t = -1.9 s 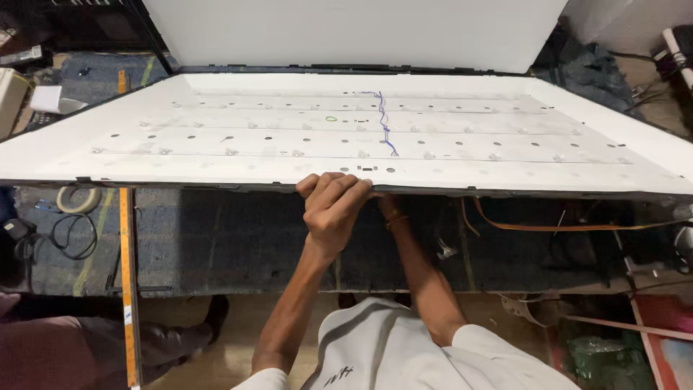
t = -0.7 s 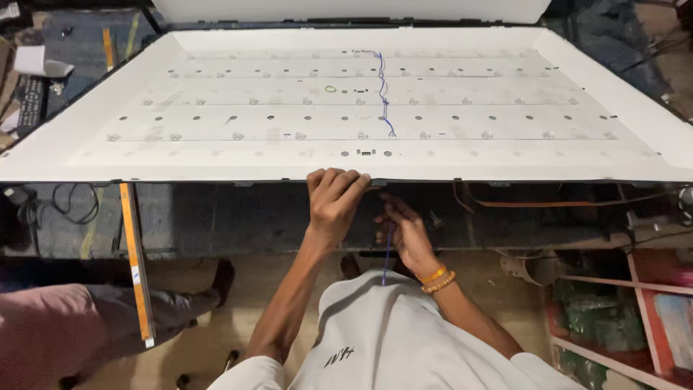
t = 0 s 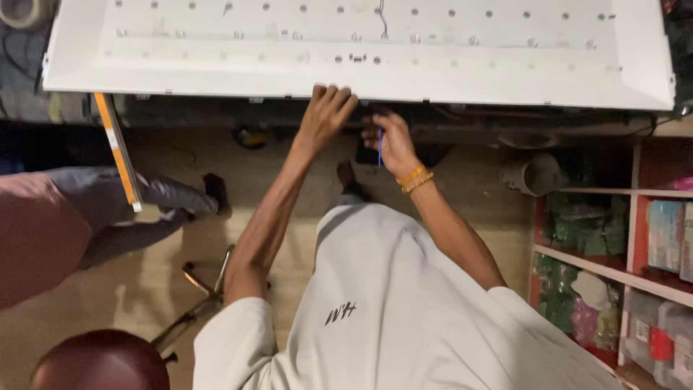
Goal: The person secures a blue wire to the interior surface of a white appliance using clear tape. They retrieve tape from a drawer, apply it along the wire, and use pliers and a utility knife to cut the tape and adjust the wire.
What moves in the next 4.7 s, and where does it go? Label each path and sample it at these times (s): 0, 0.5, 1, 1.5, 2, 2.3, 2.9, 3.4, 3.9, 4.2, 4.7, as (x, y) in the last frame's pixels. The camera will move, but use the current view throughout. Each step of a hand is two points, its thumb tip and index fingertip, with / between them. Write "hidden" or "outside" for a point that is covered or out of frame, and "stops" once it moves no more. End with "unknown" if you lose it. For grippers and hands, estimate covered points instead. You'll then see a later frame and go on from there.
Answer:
white TV backlight panel: (357, 32) (364, 57) (355, 34) (341, 12) stops
blue wire: (380, 146) (389, 153) (368, 7) (368, 7) (368, 7) (368, 7) (371, 17) stops
left hand: (346, 115)/(352, 101) (356, 117)/(361, 108) (344, 123)/(348, 104) (288, 72)/(286, 64) (288, 69)/(289, 60) (299, 66)/(298, 57) (365, 46)/(369, 35) (370, 52)/(370, 29) (372, 60)/(369, 27) (370, 67)/(368, 26) (366, 71)/(367, 27)
right hand: (376, 119)/(373, 118) (382, 131)/(377, 130) (381, 178)/(387, 165) (376, 117)/(373, 110) (349, 90)/(347, 85) (345, 95)/(344, 89) (370, 64)/(369, 52) (364, 71)/(367, 54) (359, 73)/(367, 57) (356, 73)/(365, 59) (353, 75)/(364, 64)

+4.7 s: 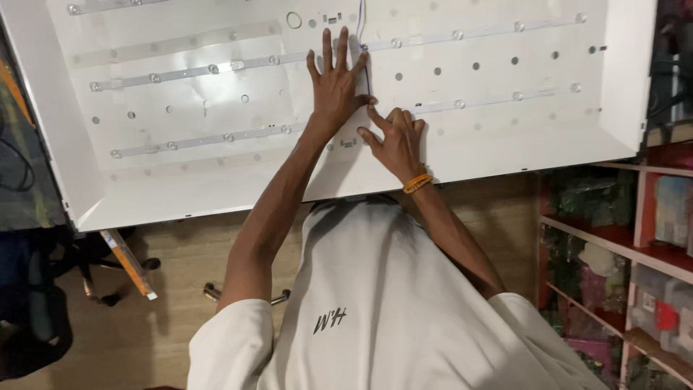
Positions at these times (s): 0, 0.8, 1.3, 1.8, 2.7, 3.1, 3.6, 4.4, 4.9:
wooden drawer with grey front: hidden hidden hidden hidden hidden (501, 141) (559, 209) (572, 278) (585, 279)
left hand: (371, 104)/(365, 54) (366, 109)/(361, 50) (367, 98)/(357, 36) (363, 81)/(362, 31) (425, 222)/(419, 210) (462, 204)/(453, 197) (483, 222)/(485, 202) (485, 285)/(479, 268) (485, 285)/(477, 268)
right hand: (359, 132)/(369, 110) (384, 144)/(387, 135) (419, 182)/(422, 172) (417, 173)/(419, 163) (484, 157)/(496, 151) (474, 159)/(490, 156) (504, 219)/(507, 215) (539, 221)/(538, 217) (544, 217)/(542, 213)

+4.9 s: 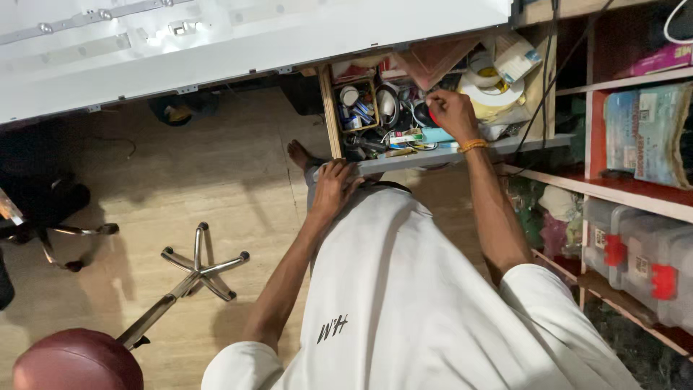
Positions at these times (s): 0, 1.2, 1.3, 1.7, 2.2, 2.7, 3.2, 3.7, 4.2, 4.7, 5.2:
roll of clear tape: hidden hidden hidden hidden hidden hidden outside outside outside (156, 19) (169, 27)
wooden drawer with grey front: (444, 154) (433, 150) (433, 150) (433, 150) (403, 155) (168, 166) hidden hidden hidden hidden hidden
yellow and white tape roll: (491, 93) (468, 97) (468, 97) (463, 89) (456, 49) (456, 49) hidden hidden hidden hidden hidden
left hand: (360, 180)/(352, 162) (350, 177)/(346, 161) (350, 178)/(346, 161) (349, 176)/(343, 156) (337, 157)/(323, 129) (111, 108)/(88, 99) outside outside outside (140, 45)/(163, 42) (166, 58)/(181, 41)
right hand: (430, 101)/(430, 97) (498, 88)/(490, 82) (497, 86)/(489, 79) (463, 91)/(471, 74) (373, 108)/(374, 97) (198, 113)/(191, 104) (103, 71)/(88, 58) (104, 71)/(84, 53) (91, 28)/(77, 9) (152, 67)/outside (174, 76)/outside

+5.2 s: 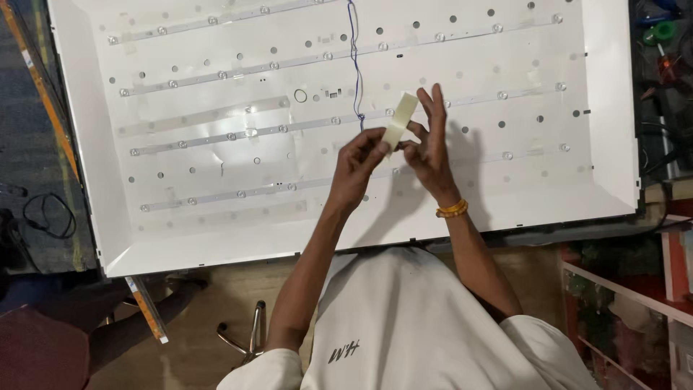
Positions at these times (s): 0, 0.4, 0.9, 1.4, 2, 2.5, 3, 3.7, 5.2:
roll of clear tape: (400, 122) (390, 135) (397, 140) (390, 141) (391, 143) (389, 147) (389, 149) (391, 120) (396, 164)
left hand: (385, 143)/(391, 132) (388, 144)/(395, 147) (395, 156)/(402, 150) (389, 162)/(388, 153) (394, 152)/(399, 151) (386, 154)/(388, 153) (386, 151)/(385, 157) (392, 140)/(375, 123) (374, 167)/(369, 160)
right hand: (400, 155)/(432, 89) (379, 167)/(404, 111) (376, 177)/(407, 106) (419, 116)/(377, 129) (413, 119)/(400, 112) (410, 125)/(404, 107) (414, 136)/(407, 133) (391, 153)/(393, 136) (380, 195)/(388, 172)

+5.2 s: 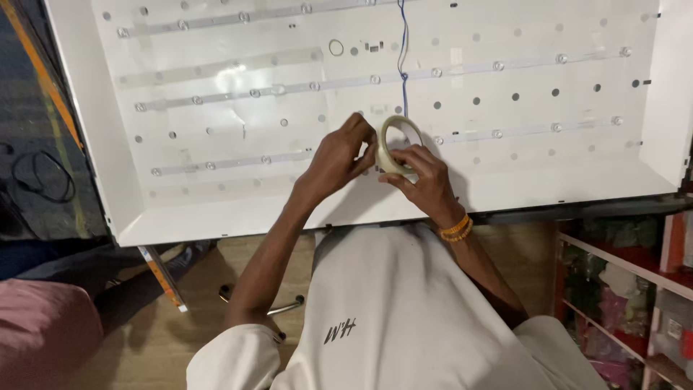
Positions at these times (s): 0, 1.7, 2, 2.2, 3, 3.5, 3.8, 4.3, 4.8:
roll of clear tape: (400, 145) (463, 3) outside outside outside outside outside outside outside
left hand: (375, 147)/(370, 139) outside unknown
right hand: (381, 177)/(390, 152) (446, 10)/(456, 12) outside outside outside outside outside outside outside

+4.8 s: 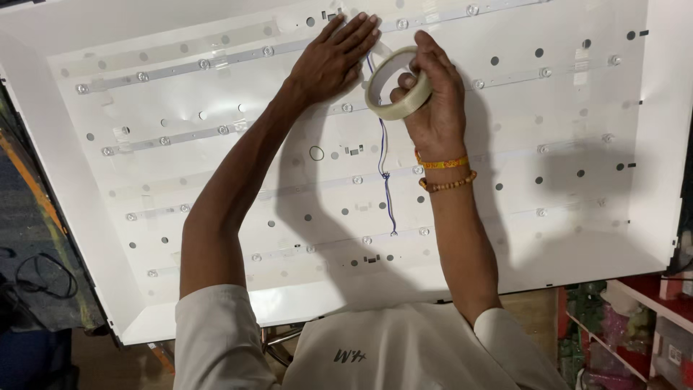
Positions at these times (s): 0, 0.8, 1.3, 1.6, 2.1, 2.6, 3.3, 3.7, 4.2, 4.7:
roll of clear tape: (398, 85) (375, 132) (368, 126) (377, 123) (375, 122) (377, 117) (377, 120) (378, 120) stops
left hand: (361, 64)/(376, 31) (361, 60)/(375, 36) (369, 59)/(369, 34) (370, 58)/(366, 25) (370, 56)/(368, 26) (372, 56)/(374, 17) (342, 65)/(342, 36) (370, 63)/(355, 15) (356, 42)/(344, 1) (365, 53)/(362, 15)
right hand: (417, 62)/(414, 39) (368, 128)/(385, 99) (366, 126)/(384, 92) (368, 125)/(389, 101) (365, 132)/(384, 101) (367, 132)/(389, 98) (374, 131)/(394, 97) (374, 133)/(394, 98) (378, 132)/(398, 98) (379, 131)/(400, 96)

